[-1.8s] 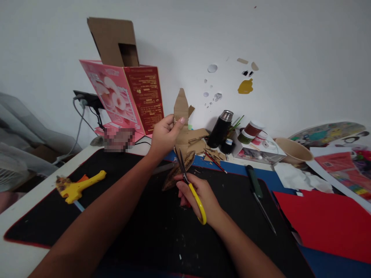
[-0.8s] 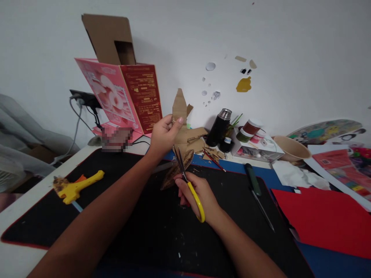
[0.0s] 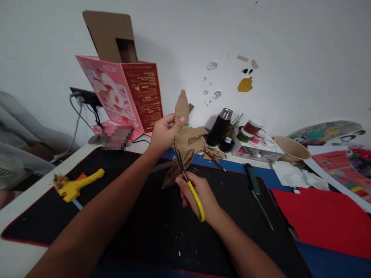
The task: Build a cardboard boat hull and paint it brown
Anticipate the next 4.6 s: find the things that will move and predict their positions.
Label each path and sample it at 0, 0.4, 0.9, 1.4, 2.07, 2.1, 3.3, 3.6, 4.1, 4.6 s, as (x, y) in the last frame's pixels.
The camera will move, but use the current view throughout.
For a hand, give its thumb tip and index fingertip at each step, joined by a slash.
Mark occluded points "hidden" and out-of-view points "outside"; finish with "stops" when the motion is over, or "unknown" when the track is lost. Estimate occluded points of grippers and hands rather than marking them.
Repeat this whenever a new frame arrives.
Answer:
yellow and red handled scissors: (187, 181) (185, 182) (185, 181) (183, 184) (185, 180) (186, 179) (187, 181) (196, 173) (219, 179) (232, 172)
flat pointed cardboard piece: (182, 125) (182, 126) (181, 125) (175, 122) (170, 122) (170, 122) (176, 123) (160, 118) (172, 127) (174, 133)
left hand: (187, 118)/(182, 127) (187, 116)/(176, 130) (185, 115)/(174, 130) (177, 108)/(170, 123) (169, 105)/(168, 117) (168, 105)/(168, 117) (177, 110)/(172, 122) (158, 101)/(159, 114) (172, 112)/(172, 120) (174, 120)/(174, 126)
right hand: (175, 178)/(177, 185) (175, 179)/(177, 187) (174, 179)/(178, 187) (171, 183)/(176, 191) (177, 186)/(172, 177) (178, 184)/(173, 177) (176, 180)/(173, 182) (189, 168)/(184, 174) (208, 180)/(212, 183) (224, 174)/(231, 180)

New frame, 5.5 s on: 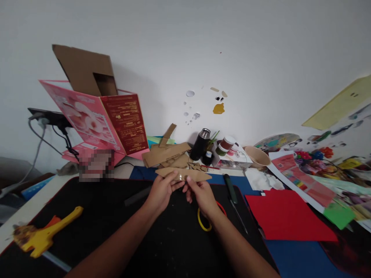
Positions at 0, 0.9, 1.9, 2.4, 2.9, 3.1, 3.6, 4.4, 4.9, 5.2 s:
flat pointed cardboard piece: (183, 175) (176, 191) (174, 198) (180, 198) (181, 197) (176, 189) stops
cardboard boat hull: hidden (166, 180) (170, 185) (170, 200) (174, 200) (170, 189) (171, 191) stops
left hand: (180, 170)/(178, 169) (161, 189)/(160, 188) (173, 186)/(174, 181) (175, 191)/(175, 179) (183, 197)/(178, 179) (177, 191)/(170, 174) (175, 187)/(170, 175) (175, 188)/(175, 178) (175, 186)/(173, 179) (173, 187)/(171, 179)
right hand: (186, 176)/(183, 188) (183, 183)/(187, 200) (179, 187)/(182, 196) (184, 182)/(187, 194) (183, 182)/(188, 194) (181, 184)/(183, 191) (179, 184)/(182, 193) (182, 182)/(185, 191) (180, 183)/(183, 192) (181, 183)/(183, 193)

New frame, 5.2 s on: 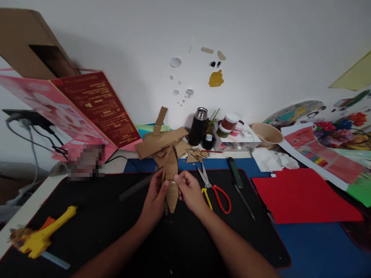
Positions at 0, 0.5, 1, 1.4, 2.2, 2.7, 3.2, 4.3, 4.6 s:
flat pointed cardboard piece: (171, 181) (172, 180) (172, 182) (170, 179) (172, 179) (173, 179) (170, 179) (175, 189) (175, 193)
cardboard boat hull: (168, 183) (169, 183) (168, 183) (171, 181) (173, 181) (173, 181) (171, 182) (176, 192) (176, 195)
left hand: (167, 179)/(166, 169) (167, 181)/(167, 169) (174, 186)/(168, 169) (170, 180)/(168, 168) (167, 178)/(170, 171) (168, 178)/(170, 171) (167, 178)/(167, 169) (173, 184)/(177, 178) (175, 189)/(180, 182)
right hand: (174, 175)/(179, 184) (175, 175)/(179, 185) (174, 177)/(180, 187) (172, 178)/(179, 188) (172, 177)/(179, 188) (174, 177)/(178, 188) (181, 171)/(183, 180) (194, 164)/(195, 166) (192, 165)/(195, 167)

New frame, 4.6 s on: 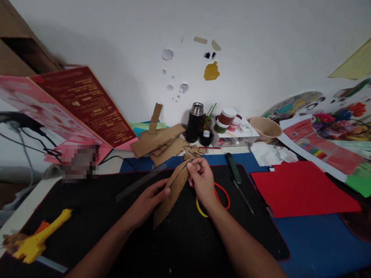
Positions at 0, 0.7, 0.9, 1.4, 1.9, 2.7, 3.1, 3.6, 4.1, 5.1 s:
flat pointed cardboard piece: (172, 192) (171, 193) (171, 192) (168, 192) (170, 196) (170, 194) (178, 180) (176, 180) (178, 175) (167, 173)
cardboard boat hull: (173, 194) (174, 196) (173, 196) (171, 194) (174, 198) (173, 195) (178, 182) (176, 182) (178, 176) (166, 172)
left hand: (172, 188)/(178, 181) (172, 185)/(178, 181) (172, 186)/(177, 181) (169, 183)/(172, 176) (172, 187)/(174, 185) (177, 189)/(174, 175) (180, 199)/(177, 176) (176, 192)/(175, 187) (170, 184)/(168, 173) (146, 171)/(151, 166)
right hand: (188, 162)/(192, 165) (188, 162)/(191, 166) (187, 163)/(190, 165) (173, 172)/(173, 171) (173, 173)/(175, 175) (171, 175)/(173, 175) (185, 164)/(185, 167) (182, 166)/(183, 172) (190, 161)/(190, 168) (177, 168)/(183, 190)

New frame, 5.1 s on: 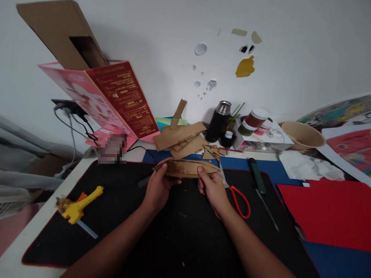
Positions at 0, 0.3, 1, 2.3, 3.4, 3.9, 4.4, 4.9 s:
flat pointed cardboard piece: (187, 169) (186, 170) (185, 171) (186, 169) (190, 168) (183, 178) (188, 182) (189, 182)
cardboard boat hull: (187, 168) (186, 168) (185, 169) (186, 168) (190, 168) (183, 177) (189, 184) (189, 185)
left hand: (168, 164)/(172, 160) (166, 164)/(170, 160) (165, 166)/(169, 161) (163, 163)/(168, 160) (166, 163)/(174, 164) (173, 166)/(173, 157) (188, 185)/(187, 176) (189, 185)/(188, 175)
right hand: (198, 166)/(201, 188) (197, 167)/(200, 190) (194, 168)/(198, 190) (196, 167)/(200, 188) (200, 165)/(202, 184) (192, 171)/(198, 185) (199, 165)/(199, 172) (200, 166)/(199, 172)

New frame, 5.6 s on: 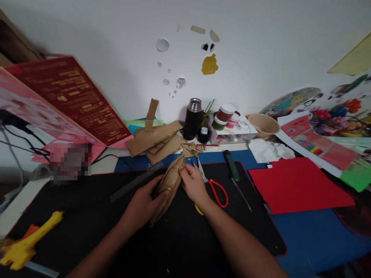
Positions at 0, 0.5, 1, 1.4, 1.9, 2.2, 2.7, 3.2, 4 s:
flat pointed cardboard piece: (168, 187) (168, 186) (168, 187) (169, 189) (171, 190) (170, 176) (157, 170) (155, 171) (153, 172)
cardboard boat hull: (170, 189) (170, 188) (170, 190) (171, 191) (172, 192) (170, 177) (157, 170) (155, 170) (153, 171)
left hand: (168, 189)/(168, 175) (167, 188)/(167, 175) (166, 189)/(167, 176) (168, 191)/(170, 177) (168, 200)/(170, 176) (160, 185)/(160, 171) (141, 174)/(134, 159) (140, 173)/(136, 164) (129, 168)/(130, 165)
right hand: (178, 166)/(180, 175) (180, 163)/(178, 168) (182, 165)/(180, 170) (182, 165)/(183, 171) (185, 164)/(187, 169) (188, 161)/(192, 166) (180, 168)/(183, 171) (178, 171)/(181, 173) unknown

